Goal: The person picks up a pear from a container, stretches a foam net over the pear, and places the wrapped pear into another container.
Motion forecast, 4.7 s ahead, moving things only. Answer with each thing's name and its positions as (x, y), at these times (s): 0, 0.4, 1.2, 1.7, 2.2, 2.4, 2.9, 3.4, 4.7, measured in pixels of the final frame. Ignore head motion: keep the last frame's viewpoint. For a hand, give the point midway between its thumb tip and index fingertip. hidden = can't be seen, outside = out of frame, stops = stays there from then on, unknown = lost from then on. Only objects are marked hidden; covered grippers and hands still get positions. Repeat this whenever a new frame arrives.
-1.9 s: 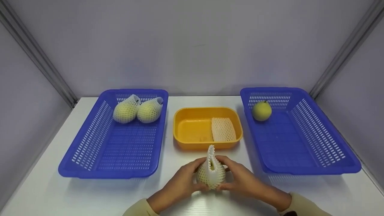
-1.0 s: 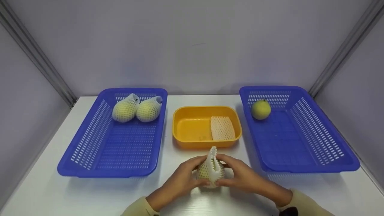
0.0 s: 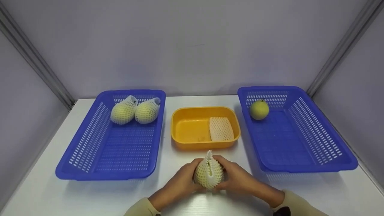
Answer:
pear wrapped in white foam net: (209, 173) (209, 172) (209, 141) (210, 142) (210, 140) stops
left hand: (208, 173) (207, 173) (206, 145) (206, 145) (204, 141) (204, 140) (202, 138) (199, 136) (198, 135)
right hand: (210, 172) (210, 170) (213, 141) (214, 141) (216, 140) (217, 140) (220, 136) (221, 137) (223, 137)

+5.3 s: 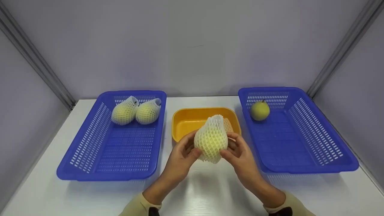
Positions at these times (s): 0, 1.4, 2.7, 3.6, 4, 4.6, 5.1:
pear wrapped in white foam net: (211, 140) (212, 140) (211, 140) (210, 142) (212, 141) (213, 143) (215, 151)
left hand: (201, 137) (203, 138) (199, 137) (202, 138) (202, 138) (205, 140) (208, 150)
right hand: (221, 141) (221, 139) (224, 140) (220, 141) (222, 140) (219, 142) (219, 150)

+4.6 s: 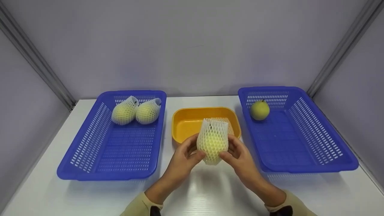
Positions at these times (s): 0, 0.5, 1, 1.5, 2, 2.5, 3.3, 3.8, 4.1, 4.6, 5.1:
pear wrapped in white foam net: (212, 142) (215, 151) (215, 151) (208, 148) (198, 146) (158, 128) (115, 114) (124, 107) (134, 113) (144, 122) (145, 125)
left hand: (205, 140) (208, 150) (208, 150) (206, 144) (196, 142) (158, 127) (117, 114) (124, 107) (133, 114) (145, 122) (147, 124)
right hand: (219, 142) (218, 149) (219, 150) (218, 146) (214, 140) (192, 150) (156, 169) (152, 169) stops

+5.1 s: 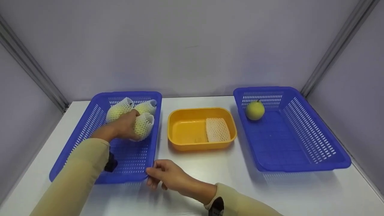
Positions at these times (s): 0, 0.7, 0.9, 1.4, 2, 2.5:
left hand: (143, 126) (144, 127) (145, 127) (144, 128) (135, 115) (138, 110)
right hand: (148, 171) (149, 171) (149, 171) (151, 171) (171, 162) (202, 126)

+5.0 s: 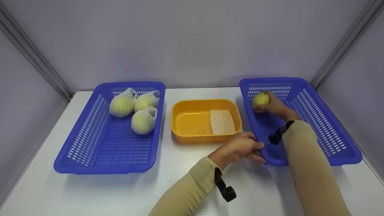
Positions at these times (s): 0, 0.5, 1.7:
bare yellow-green pear: (261, 102) (260, 102) (265, 86)
right hand: (256, 100) (256, 101) (259, 85)

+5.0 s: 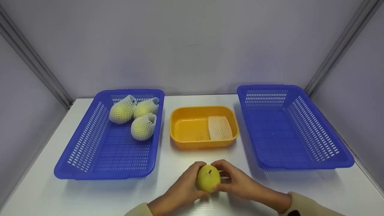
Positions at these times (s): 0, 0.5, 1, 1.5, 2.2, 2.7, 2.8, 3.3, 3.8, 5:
bare yellow-green pear: (208, 179) (208, 171) stops
left hand: (209, 178) (209, 169) (209, 167) (199, 162) (190, 144) (191, 143) stops
right hand: (211, 175) (212, 166) (212, 165) (212, 165) (220, 134) (223, 124) (223, 125) (223, 130) (225, 136) (223, 122)

